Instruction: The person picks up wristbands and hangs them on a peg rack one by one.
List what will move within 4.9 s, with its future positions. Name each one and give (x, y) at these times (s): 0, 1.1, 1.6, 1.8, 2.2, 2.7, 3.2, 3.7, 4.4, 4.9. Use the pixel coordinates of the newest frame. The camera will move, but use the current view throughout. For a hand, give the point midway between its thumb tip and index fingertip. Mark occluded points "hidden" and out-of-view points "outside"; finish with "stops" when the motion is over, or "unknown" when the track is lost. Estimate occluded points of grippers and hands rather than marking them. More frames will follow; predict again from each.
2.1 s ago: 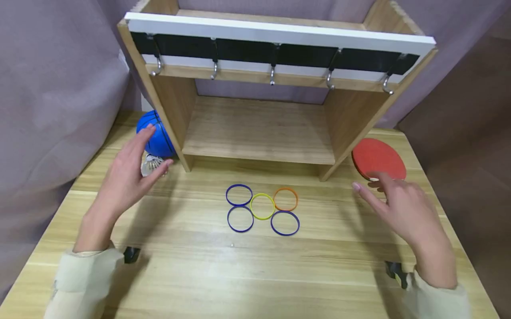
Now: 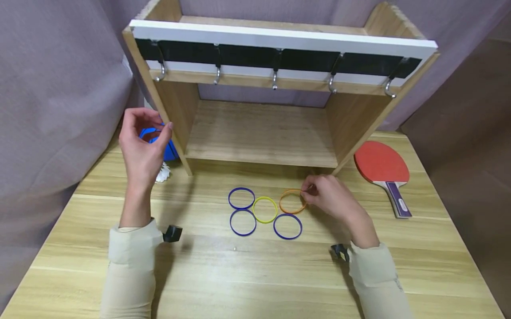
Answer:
orange wristband: (292, 201) (233, 186) (164, 102) (162, 85) (166, 93) stops
blue wristband: (287, 227) (287, 227) (287, 227) (287, 227) (287, 227) (287, 227) (287, 227) (288, 227) (288, 226) (274, 231)
right hand: (311, 194) (255, 178) (204, 108) (201, 99) (203, 101) (210, 113) (281, 192) (303, 215) (301, 216) (287, 222)

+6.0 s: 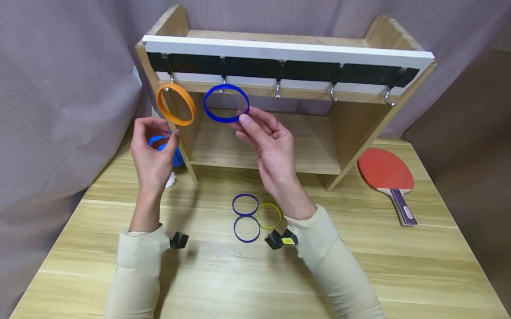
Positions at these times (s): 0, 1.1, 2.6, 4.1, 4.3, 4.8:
yellow wristband: (268, 216) (268, 216) (280, 208) (276, 107) stops
right hand: (254, 115) (283, 193) (289, 206) (305, 118) (304, 120) (281, 161)

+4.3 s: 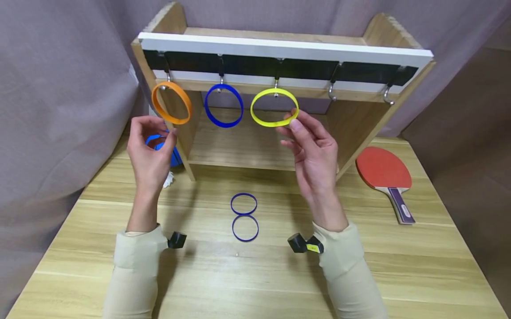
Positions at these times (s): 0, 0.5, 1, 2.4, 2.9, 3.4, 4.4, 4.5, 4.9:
blue wristband: (244, 204) (244, 204) (244, 203) (244, 189) (346, 111) (331, 110) (324, 112) stops
right hand: (303, 119) (279, 161) (263, 200) (260, 183) (363, 129) (353, 128) (282, 169) (270, 191) (260, 216)

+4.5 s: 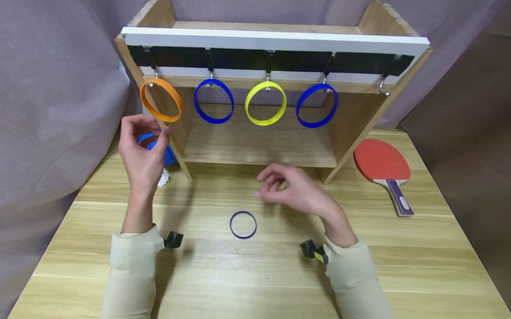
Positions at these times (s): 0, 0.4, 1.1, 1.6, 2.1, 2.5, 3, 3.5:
blue wristband: (243, 224) (243, 225) (239, 207) (242, 210) (378, 109) (395, 98) (382, 106) (375, 106)
right hand: (266, 188) (258, 213) (251, 203) (250, 207) (389, 126) (408, 119) (397, 120) (396, 119)

